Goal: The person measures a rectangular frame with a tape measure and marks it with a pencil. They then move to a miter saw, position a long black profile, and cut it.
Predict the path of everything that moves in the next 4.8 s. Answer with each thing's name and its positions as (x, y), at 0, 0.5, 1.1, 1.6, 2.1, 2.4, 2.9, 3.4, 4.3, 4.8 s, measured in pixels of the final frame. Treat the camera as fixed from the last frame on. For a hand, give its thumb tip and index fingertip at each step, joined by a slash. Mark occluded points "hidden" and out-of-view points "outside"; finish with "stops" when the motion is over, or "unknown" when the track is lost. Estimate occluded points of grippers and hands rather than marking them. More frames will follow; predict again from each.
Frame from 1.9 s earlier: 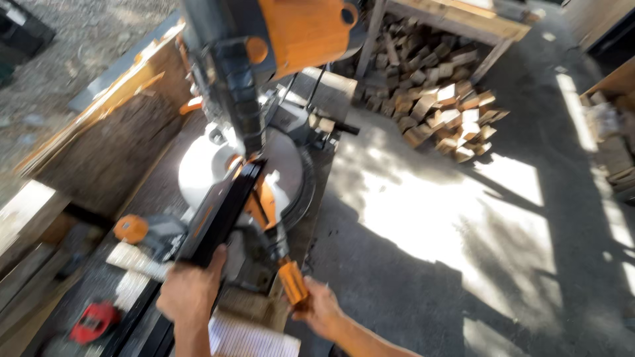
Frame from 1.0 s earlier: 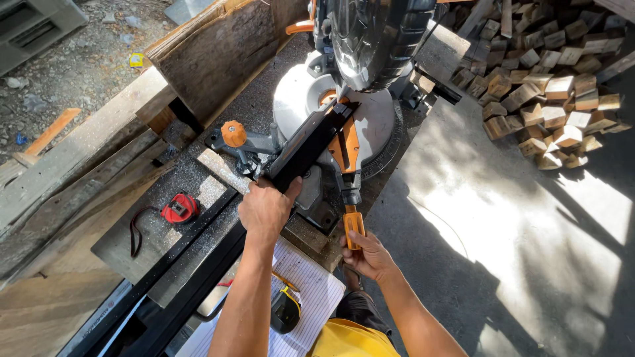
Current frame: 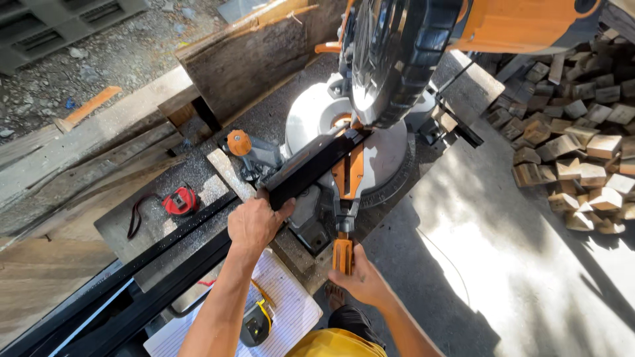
long black profile: (206, 258) (194, 265) (203, 270) (208, 271) (207, 274) (206, 274) (204, 273) (203, 273) (201, 275) (209, 263)
orange and black miter saw head: (432, 45) (432, 45) (458, 84) (437, 108) (439, 94) (442, 92) (451, 96) (437, 110) (431, 111) (420, 118)
left hand: (293, 202)/(264, 202) (295, 201)/(264, 206) (302, 202)/(272, 206) (309, 200)/(283, 207) (309, 201)/(283, 208) (308, 200)/(283, 208) (308, 201)/(282, 205) (307, 199)/(281, 208) (305, 201)/(280, 208) (302, 200)/(275, 205)
right hand: (335, 270)/(347, 239) (507, 118)/(506, 101) (525, 147)/(524, 121) (512, 191)/(508, 157) (515, 176)/(514, 143) (514, 176)/(515, 143) (519, 176)/(524, 146) (505, 178)/(514, 150) (495, 182)/(501, 153) (481, 186)/(489, 151)

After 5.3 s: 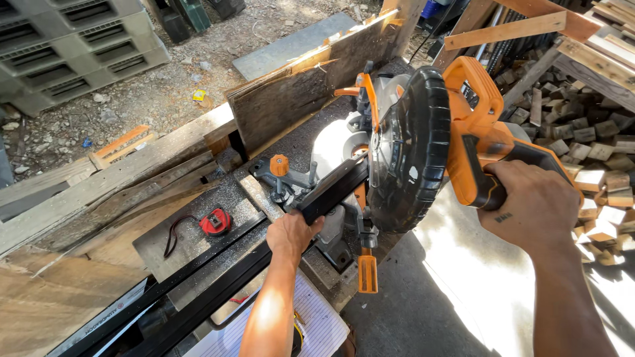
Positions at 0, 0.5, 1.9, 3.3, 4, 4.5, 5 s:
long black profile: (243, 272) (244, 273) (245, 271) (256, 255) (245, 269) (238, 275) (245, 261)
orange and black miter saw head: (437, 144) (437, 147) (432, 156) (429, 156) (434, 157) (444, 73) hidden
left hand: (325, 218)/(296, 228) (325, 219)/(295, 227) (323, 220)/(293, 227) (320, 222)/(290, 225) (323, 219)/(291, 225) (320, 220)/(292, 226) (307, 227)/(274, 218)
right hand: (488, 198)/(490, 178) (486, 203)/(488, 180) (478, 210)/(481, 196) (474, 229)/(473, 195) (470, 225)/(471, 201) (536, 59)/(552, 27) unknown

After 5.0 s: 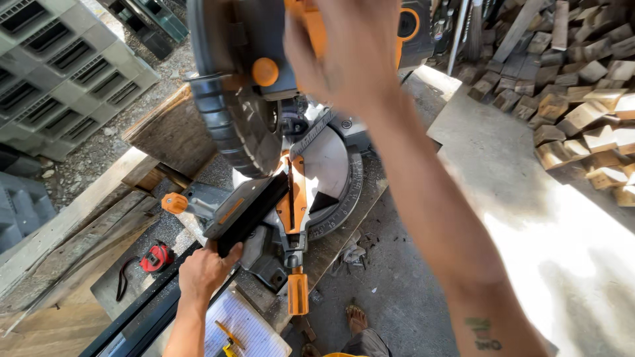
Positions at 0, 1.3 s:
long black profile: (179, 294) (270, 312)
small black profile offcut: (322, 202) (391, 282)
left hand: (241, 247)/(214, 240) (267, 324)/(244, 327)

